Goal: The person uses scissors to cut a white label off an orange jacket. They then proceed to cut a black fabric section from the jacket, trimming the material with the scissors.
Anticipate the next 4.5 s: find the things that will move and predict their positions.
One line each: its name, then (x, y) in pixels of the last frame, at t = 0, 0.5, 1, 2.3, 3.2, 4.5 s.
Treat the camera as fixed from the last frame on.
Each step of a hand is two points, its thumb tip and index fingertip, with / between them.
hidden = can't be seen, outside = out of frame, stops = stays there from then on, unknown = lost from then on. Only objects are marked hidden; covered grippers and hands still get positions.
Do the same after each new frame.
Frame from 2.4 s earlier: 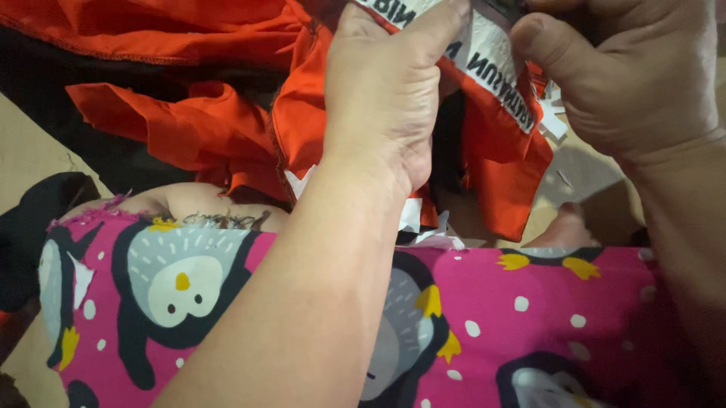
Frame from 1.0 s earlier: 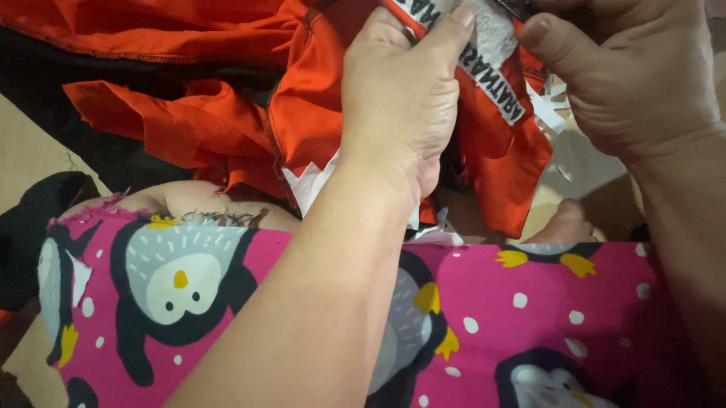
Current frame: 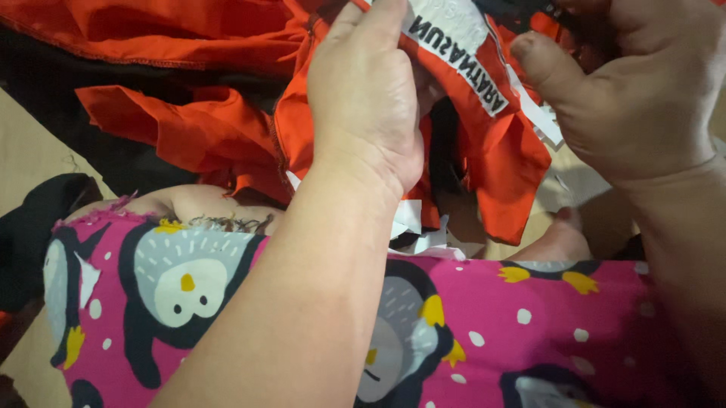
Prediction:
black thread snips: (531, 14) (533, 23) (520, 33) (508, 53) (525, 59) (492, 46)
left hand: outside/(400, 14) (430, 3)/(409, 36) (435, 7)/(430, 37) (435, 8)/outside (447, 30)/(425, 24) (448, 14)/outside
right hand: (518, 32)/(548, 26) (522, 36)/(547, 23) (504, 50)/(525, 21) (514, 63)/(516, 42) (542, 27)/(533, 57) (505, 52)/(508, 61)

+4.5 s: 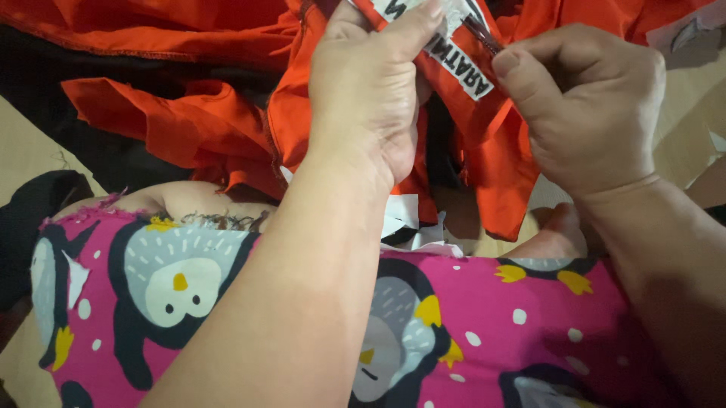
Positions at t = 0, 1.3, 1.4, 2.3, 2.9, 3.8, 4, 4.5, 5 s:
orange and black jacket: (290, 96) (296, 96) (295, 95) (300, 97) stops
black thread snips: (490, 41) (510, 32) (508, 30) (509, 23) (514, 20) (514, 24) (511, 22) (513, 22) (518, 29)
left hand: (446, 7)/outside (458, 3)/(430, 14) (456, 8)/outside (466, 8)/outside (487, 28)/(474, 8) (466, 8)/outside (472, 11)/outside (466, 14)/(434, 6) outside
right hand: (503, 47)/(507, 56) (508, 35)/(527, 42) (506, 34)/(524, 40) (512, 26)/(520, 35) (513, 20)/(525, 45) (519, 28)/(527, 48) (518, 26)/(534, 48) (513, 26)/(530, 36) (501, 24)/(527, 35)

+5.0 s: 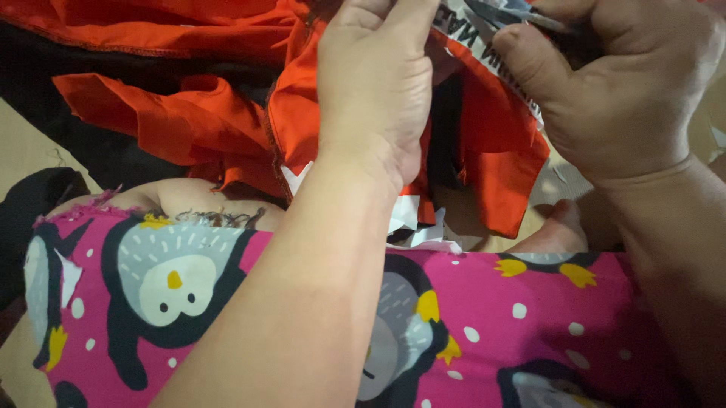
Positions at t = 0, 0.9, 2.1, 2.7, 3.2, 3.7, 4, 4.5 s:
black thread snips: (516, 19) (510, 6) (537, 22) (549, 30) (604, 10) (530, 38) (495, 52) (465, 87)
left hand: outside outside (484, 43)/(473, 29) (450, 35)/(434, 8) (450, 6)/outside (449, 51)/(428, 15) (422, 67)/(408, 28) (387, 78)/(390, 76)
right hand: (499, 14)/(526, 25) (520, 13)/(530, 24) (489, 30)/(505, 28) (546, 26)/(550, 49) (525, 2)/(546, 6) (482, 47)/(545, 89) (475, 72)/(491, 60) (458, 105)/(470, 100)

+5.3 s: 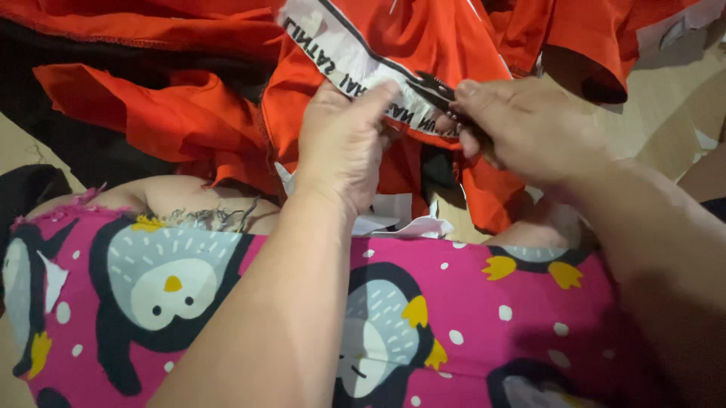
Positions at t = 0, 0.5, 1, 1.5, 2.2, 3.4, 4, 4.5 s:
orange and black jacket: (284, 93) (287, 92) (285, 90) (288, 86) (293, 93) (315, 85) stops
black thread snips: (451, 100) (461, 99) (441, 81) (472, 100) (488, 91) (489, 38) (470, 60) (491, 45)
left hand: (396, 85)/(381, 69) (409, 94)/(389, 63) (403, 87)/(389, 55) (405, 86)/(378, 92) (407, 99)/(400, 86) (468, 116)/(469, 127) (431, 59)/(443, 117) (434, 65)/(444, 112)
right hand: (457, 85)/(439, 131) (465, 78)/(461, 132) (455, 92)/(458, 101) (473, 72)/(468, 115) (451, 95)/(472, 84) (459, 62)/(486, 84) (449, 79)/(455, 79) (474, 67)/(466, 88)

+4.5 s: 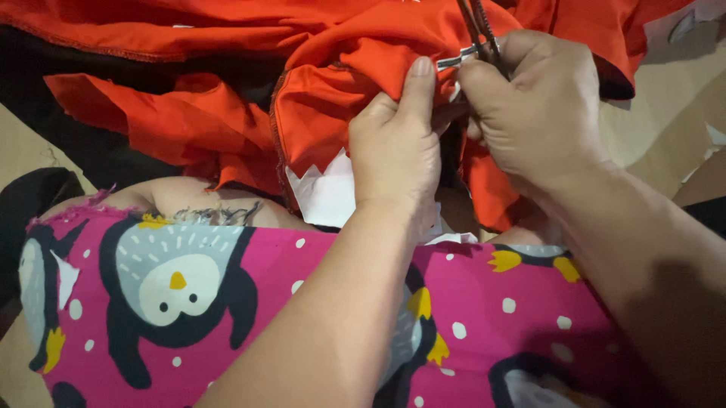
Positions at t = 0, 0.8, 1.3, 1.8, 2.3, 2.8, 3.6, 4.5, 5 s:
orange and black jacket: (312, 86) (315, 82) (290, 85) (295, 77) (307, 103) (331, 94) (295, 97) (321, 87) (320, 87)
black thread snips: (482, 40) (500, 20) (517, 47) (524, 61) (536, 44) (548, 28) hidden (518, 101) (494, 123)
left hand: (427, 60)/(438, 106) (439, 58)/(422, 123) (378, 46)/(376, 66) (402, 134)/(389, 121) (505, 103)/(481, 126) (508, 155)/(491, 161) (470, 101)/(471, 108) (438, 38)/(446, 55) (440, 19)/(458, 44)
right hand: (467, 62)/(460, 83) (468, 61)/(476, 84) (470, 87)/(512, 60) (517, 111)/(503, 86) (536, 76)/(541, 77) (524, 76)/(528, 62) (472, 52)/(460, 47) (533, 54)/(483, 112) (502, 88)/(465, 133)

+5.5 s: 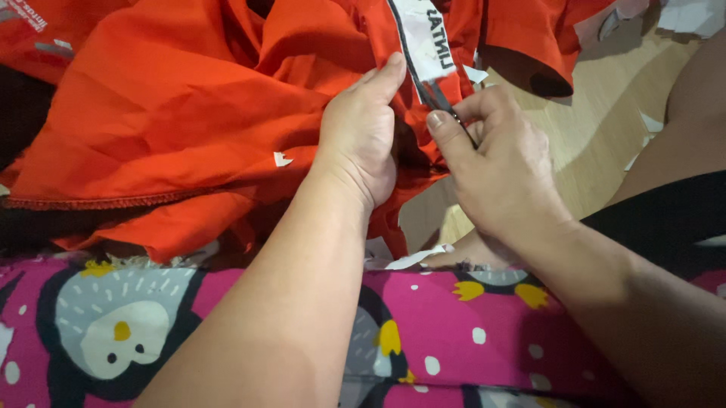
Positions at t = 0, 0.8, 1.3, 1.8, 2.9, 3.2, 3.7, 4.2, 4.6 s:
black thread snips: (447, 111) (444, 92) (447, 94) (464, 90) hidden hidden (445, 87) (450, 94) (446, 92)
left hand: (402, 58)/(411, 53) (437, 80)/(430, 87) (441, 74)/(430, 86) (452, 90)/(456, 83) (453, 102)/(456, 106) (454, 105)/(459, 108) (407, 34)/(404, 76) (412, 56)/(405, 56) (408, 52)/(398, 52)
right hand: (437, 116)/(454, 125) (453, 100)/(452, 120) (447, 105)/(450, 116) (453, 92)/(472, 104) (457, 79)/(481, 83) (456, 87)/(481, 92) (455, 103)/(476, 110) (452, 103)/(473, 92) (448, 104)/(469, 97)

